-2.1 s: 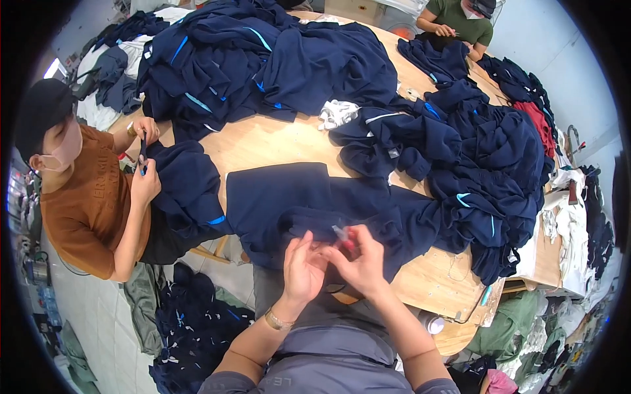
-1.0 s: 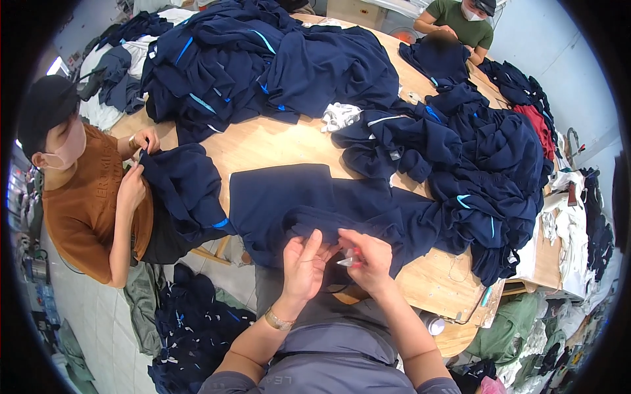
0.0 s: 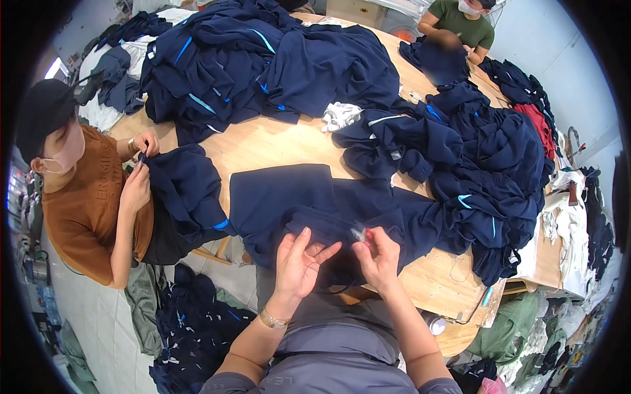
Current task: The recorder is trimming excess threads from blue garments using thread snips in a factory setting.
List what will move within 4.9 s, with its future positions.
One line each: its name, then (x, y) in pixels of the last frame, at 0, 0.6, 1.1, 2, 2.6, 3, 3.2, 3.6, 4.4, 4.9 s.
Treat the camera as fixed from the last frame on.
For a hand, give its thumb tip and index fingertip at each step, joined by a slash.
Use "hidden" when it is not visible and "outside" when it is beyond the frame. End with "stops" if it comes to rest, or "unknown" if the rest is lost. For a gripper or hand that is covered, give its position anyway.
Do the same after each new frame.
red-handled thread snips: (362, 237) (347, 237) (342, 248) (343, 240) (332, 248) (344, 257) (347, 245) (342, 245) (346, 230) (337, 237)
left hand: (306, 229)/(313, 229) (309, 232)/(318, 230) (315, 238)/(317, 230) (311, 237)/(319, 227) (315, 239)/(315, 232) (309, 232)/(313, 225) (310, 233)/(314, 224) (312, 237)/(314, 227) stops
right hand: (351, 243)/(363, 240) (338, 246)/(357, 243) (337, 244)/(337, 236) (336, 250)/(356, 246) (332, 248)/(339, 240) (330, 274)/(350, 261) (337, 254)/(359, 254) (336, 254)/(355, 252) (338, 240)/(353, 239) (328, 247)/(350, 244)

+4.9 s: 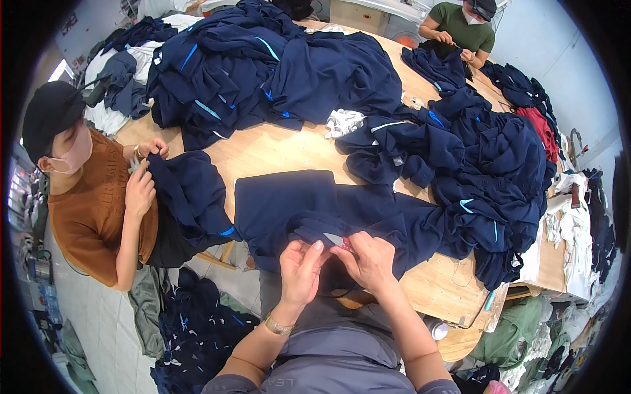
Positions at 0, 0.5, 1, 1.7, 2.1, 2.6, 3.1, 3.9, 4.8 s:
red-handled thread snips: (339, 241) (352, 243) (348, 242) (381, 238) (352, 243) (379, 235) (355, 253) (352, 242) (378, 228)
left hand: (316, 244)/(318, 239) (314, 239)/(323, 229) (327, 237)/(331, 234) (323, 232)/(328, 236) (334, 245)/(334, 244) (322, 235)/(334, 235) (321, 234)/(332, 235) (325, 239)/(336, 236) (327, 231)/(329, 236)
right hand: (331, 251)/(352, 248) (347, 238)/(352, 233) (345, 239)/(347, 230) (367, 226)/(365, 229) (345, 246)/(347, 242) (362, 247)/(356, 251) (347, 261)/(367, 257) (344, 238)/(347, 229) (361, 237)/(356, 238)

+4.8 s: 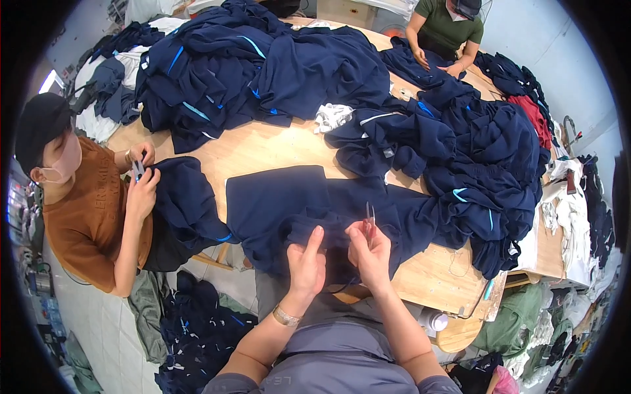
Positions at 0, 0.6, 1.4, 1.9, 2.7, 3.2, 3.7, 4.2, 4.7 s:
red-handled thread snips: (370, 221) (366, 228) (346, 238) (366, 224) (346, 243) (359, 236) (347, 238) stops
right hand: (352, 230)/(348, 232) (349, 243)/(349, 243) (341, 247)/(357, 236) (352, 237)/(363, 228) (337, 234)/(338, 230) (346, 242)/(355, 239) (338, 247)/(359, 244) stops

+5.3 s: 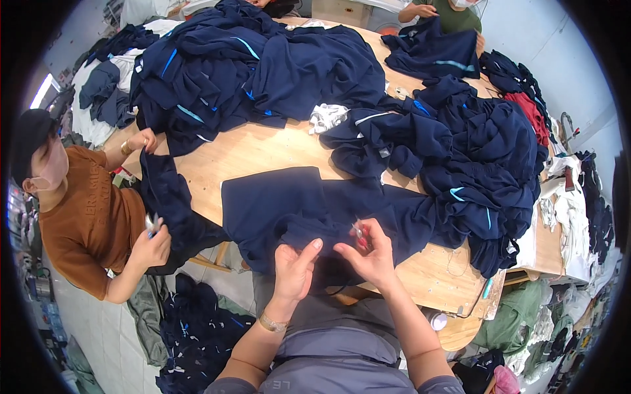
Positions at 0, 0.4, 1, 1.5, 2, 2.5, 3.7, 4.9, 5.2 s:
red-handled thread snips: (359, 234) (366, 226) (358, 235) (342, 245) (342, 245) (341, 244) (352, 236) (339, 232) (338, 253)
left hand: (316, 241)/(319, 235) (316, 241)/(322, 232) (319, 243)/(317, 232) (318, 244)/(316, 235) (319, 245)/(316, 236) (320, 244)/(316, 238) (319, 247)/(320, 233) (316, 243)/(317, 231) (311, 240)/(329, 246)
right hand: (338, 242)/(353, 235) (348, 225)/(347, 225) (343, 239)/(353, 233) (336, 253)/(353, 249) (335, 253)/(353, 251) (335, 253)/(351, 249) (330, 233)/(331, 227) (330, 239)/(331, 231) (347, 243)/(343, 230)

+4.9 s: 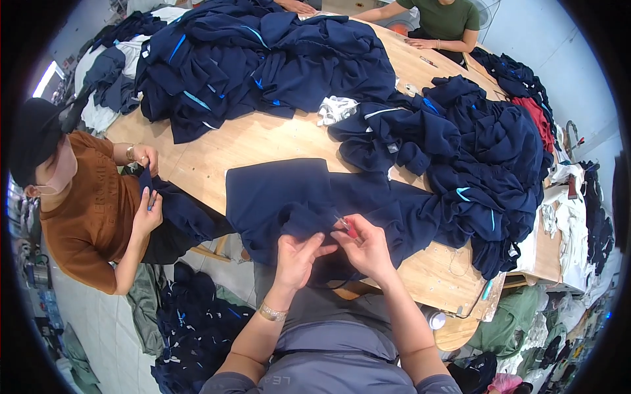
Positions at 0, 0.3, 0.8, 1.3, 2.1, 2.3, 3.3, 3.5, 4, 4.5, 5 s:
red-handled thread snips: (346, 226) (344, 247) (377, 225) (360, 236) (342, 230) (339, 230) (339, 232) (338, 231) (339, 231) (346, 232) (380, 215)
left hand: (322, 235)/(324, 223) (318, 233)/(335, 239) (301, 211)/(318, 216) (312, 218)/(322, 230) (304, 218)/(320, 217) (303, 218)/(322, 215) (304, 220)/(322, 220) stops
right hand: (336, 233)/(338, 224) (354, 236)/(351, 224) (355, 225)/(359, 225) (349, 224)/(349, 223) (338, 239)/(357, 235) (336, 239)/(355, 235) (334, 239)/(354, 236) (332, 239)/(354, 238) (320, 236)/(341, 227) (332, 231)/(339, 231) (369, 223)/(364, 228)

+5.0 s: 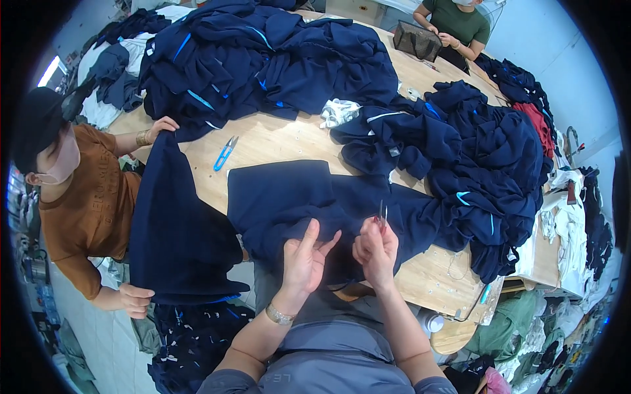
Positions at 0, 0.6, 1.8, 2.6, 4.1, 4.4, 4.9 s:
red-handled thread snips: (382, 218) (349, 233) (332, 262) (399, 224) (345, 234) (358, 246) (343, 238)
right hand: (371, 225)/(365, 230) (340, 239)/(360, 236) (333, 263)/(331, 260) (378, 225)/(372, 223) (339, 241)/(356, 237) (337, 255)/(358, 246) (338, 246)/(357, 241)

